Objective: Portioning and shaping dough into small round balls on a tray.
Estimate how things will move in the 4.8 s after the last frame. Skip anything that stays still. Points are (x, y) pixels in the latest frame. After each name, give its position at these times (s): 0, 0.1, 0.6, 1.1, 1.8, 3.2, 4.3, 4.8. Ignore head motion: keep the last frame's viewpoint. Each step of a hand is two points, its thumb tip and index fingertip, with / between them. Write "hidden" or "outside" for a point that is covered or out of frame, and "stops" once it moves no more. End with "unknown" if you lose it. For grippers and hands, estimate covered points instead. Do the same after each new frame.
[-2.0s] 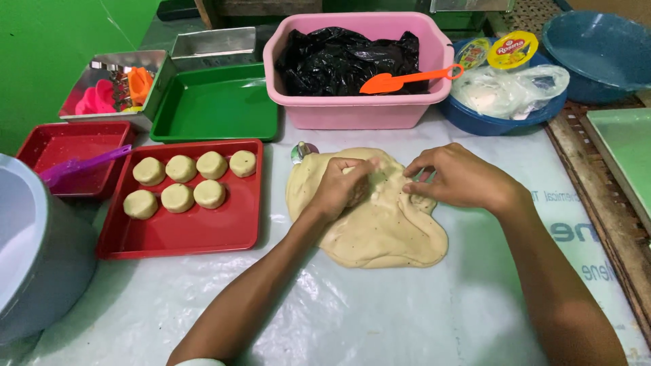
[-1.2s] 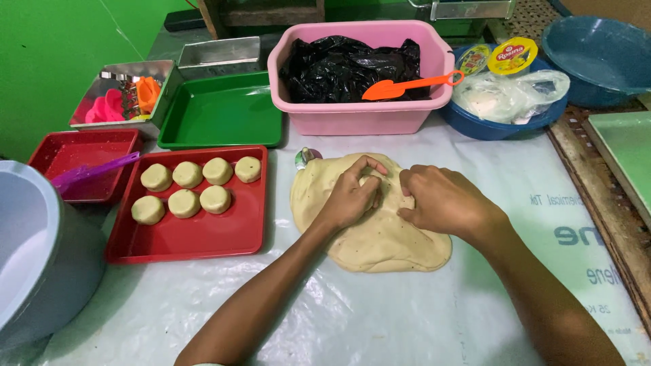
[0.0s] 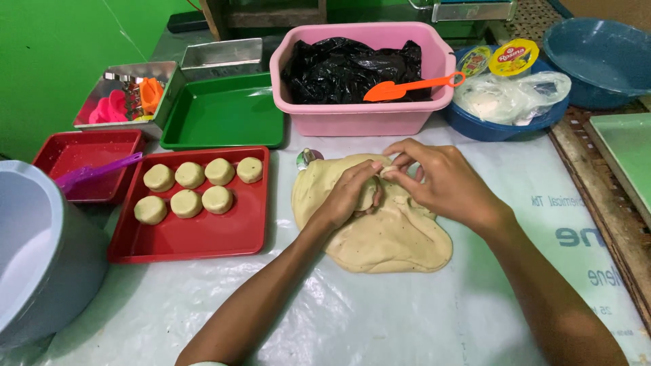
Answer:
small dough ball: (367, 194) (367, 195) (367, 195) (368, 193) hidden (360, 182) (355, 177) (357, 177)
left hand: (375, 161)/(384, 179) (376, 161)/(384, 181) (374, 160)/(392, 167) (369, 165)/(391, 157) (323, 142)/(373, 143) (377, 157)/(390, 152) (372, 155)/(365, 189) (382, 165)/(372, 192)
right hand: (396, 177)/(389, 160) (387, 179)/(385, 167) (382, 182)/(376, 171) (392, 164)/(387, 144) (354, 191)/(351, 157) (368, 187)/(370, 142) (375, 171)/(370, 151) (376, 167)/(369, 150)

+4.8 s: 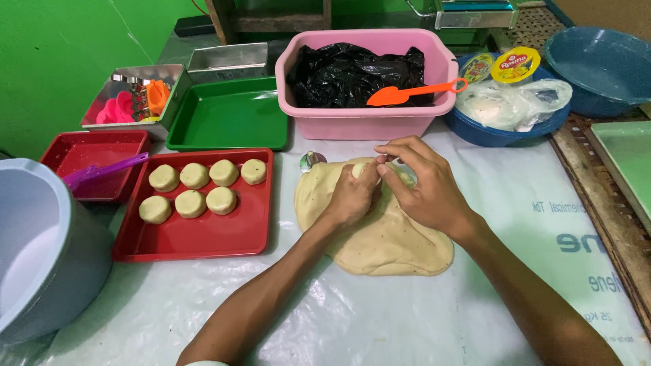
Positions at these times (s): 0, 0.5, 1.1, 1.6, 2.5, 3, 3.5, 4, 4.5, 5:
small dough ball: (362, 178) (365, 173) (370, 187) (375, 199) (344, 209) (351, 212) (351, 205) (357, 205) (358, 203) (362, 202)
left hand: (387, 166)/(377, 193) (345, 132)/(374, 163) (341, 131)/(404, 172) (337, 161)/(381, 166) (345, 177)/(359, 206) (359, 180)/(358, 212) (340, 172)/(367, 192) (375, 190)/(380, 193) (371, 195)/(383, 188) (366, 203)/(382, 184)
right hand: (381, 167)/(375, 150) (398, 150)/(386, 137) (388, 159)/(399, 177) (378, 153)/(371, 189) (420, 186)/(421, 177) (403, 210)/(403, 200) (379, 193)/(378, 182) (365, 213)/(367, 187) (392, 188)/(388, 176) (393, 184)/(387, 174)

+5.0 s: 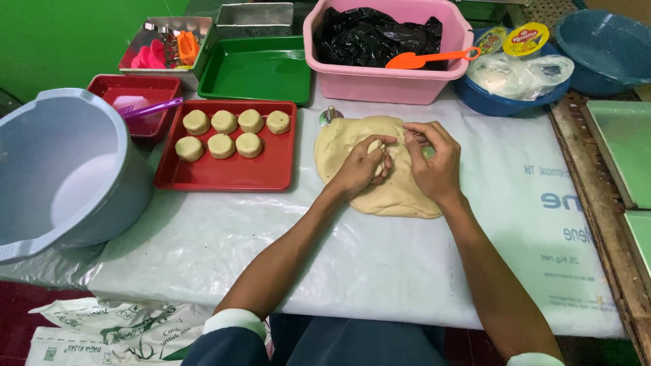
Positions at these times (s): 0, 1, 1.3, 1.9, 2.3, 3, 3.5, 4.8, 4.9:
small dough ball: (376, 156) (378, 159) (391, 161) (417, 165) (380, 164) (372, 156) (377, 159) stops
left hand: (381, 156)/(395, 141) (368, 120)/(388, 147) (349, 126)/(406, 150) (385, 142)/(407, 137) (392, 152)/(395, 152) (391, 154)/(385, 163) (384, 162)/(384, 165) (389, 158)/(388, 166) (389, 157)/(389, 164)
right hand: (408, 135)/(403, 126) (380, 154)/(381, 132) (376, 154)/(374, 150) (433, 125)/(412, 164) (383, 163)/(371, 137) (393, 157)/(385, 146) (384, 160)/(380, 153) (383, 155)/(382, 150) (383, 153)/(383, 148)

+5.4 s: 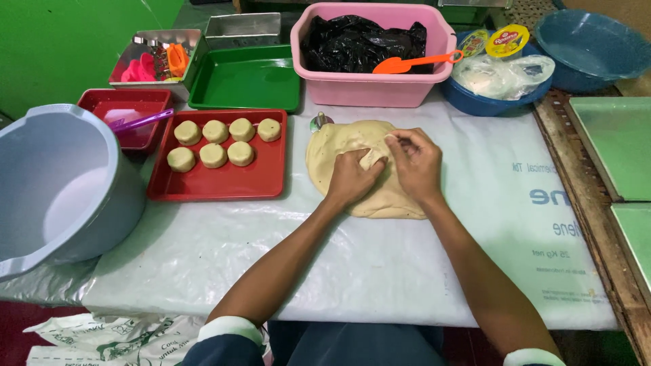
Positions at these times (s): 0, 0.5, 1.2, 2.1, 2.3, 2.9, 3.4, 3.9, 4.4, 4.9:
small dough ball: (370, 160) (365, 160) (368, 167) (366, 166) (359, 161) (363, 179) (349, 169) (382, 173) (412, 181) (381, 175)
left hand: (383, 161)/(376, 169) (377, 154)/(373, 172) (364, 155)/(379, 152) (367, 153)/(376, 145) (353, 134)/(384, 146) (344, 130)/(372, 122) (317, 129)/(312, 87) (358, 176)/(367, 109) (410, 222)/(399, 131) (387, 181)/(374, 123)
right hand: (386, 140)/(388, 135) (392, 158)/(389, 149) (392, 154)/(392, 144) (384, 148)/(379, 139) (362, 163)/(359, 151) (348, 174)/(359, 139) (356, 176)/(356, 129) (403, 148)/(384, 127) (450, 131)/(427, 97) (408, 156)/(390, 110)

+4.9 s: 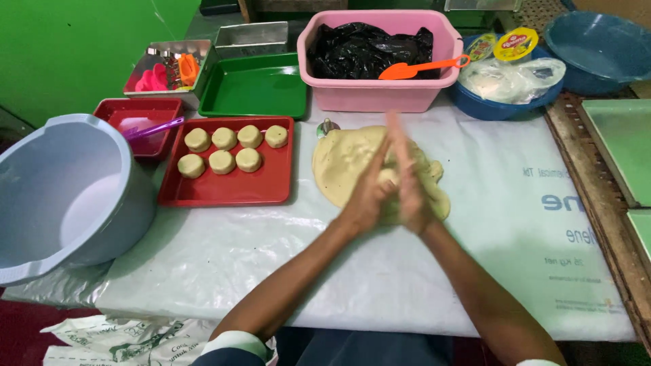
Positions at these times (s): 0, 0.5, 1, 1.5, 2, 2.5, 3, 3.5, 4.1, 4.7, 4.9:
small dough ball: (388, 180) (360, 173) (373, 177) (386, 182) (400, 187) (377, 180) (376, 186) (404, 182) (410, 181) stops
left hand: (394, 185)/(381, 128) (357, 154)/(335, 110) (360, 147)/(353, 107) (407, 223)/(403, 138) (409, 197)/(391, 132) (376, 163)/(348, 107) (375, 161)/(352, 114) (409, 194)/(396, 117) (426, 206)/(408, 132) (426, 193)/(402, 145) (398, 181)/(385, 125)
right hand: (414, 161)/(396, 115) (380, 172)/(361, 139) (372, 174)/(363, 145) (418, 139)/(409, 116) (427, 154)/(393, 116) (404, 163)/(370, 130) (395, 167)/(371, 151) (413, 148)/(405, 125) (426, 153)/(416, 119) (453, 140)/(424, 103) (410, 152)/(386, 135)

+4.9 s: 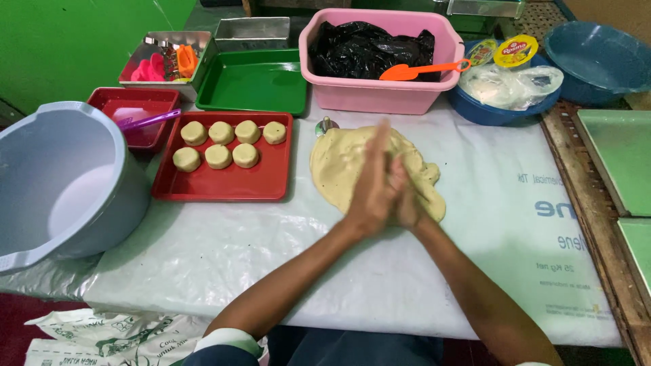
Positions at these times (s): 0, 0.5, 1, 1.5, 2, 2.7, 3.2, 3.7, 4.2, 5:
small dough ball: (409, 184) (404, 183) (354, 176) hidden hidden (392, 181) (369, 160) (373, 165) (381, 174) (384, 173)
left hand: (395, 184)/(382, 128) (414, 196)/(389, 138) (335, 144)/(321, 112) (373, 176)/(369, 118) (429, 222)/(425, 153) (401, 178)/(401, 163) (379, 148)/(380, 148) (380, 157)/(371, 143) (389, 174)/(381, 146) (382, 162)/(378, 144)
right hand: (407, 156)/(382, 138) (424, 154)/(410, 111) (377, 188)/(354, 146) (392, 158)/(370, 144) (459, 149)/(436, 109) (411, 165)/(398, 117) (367, 187)/(372, 138) (360, 181)/(370, 147) (365, 188)/(366, 158) (361, 182)/(369, 159)

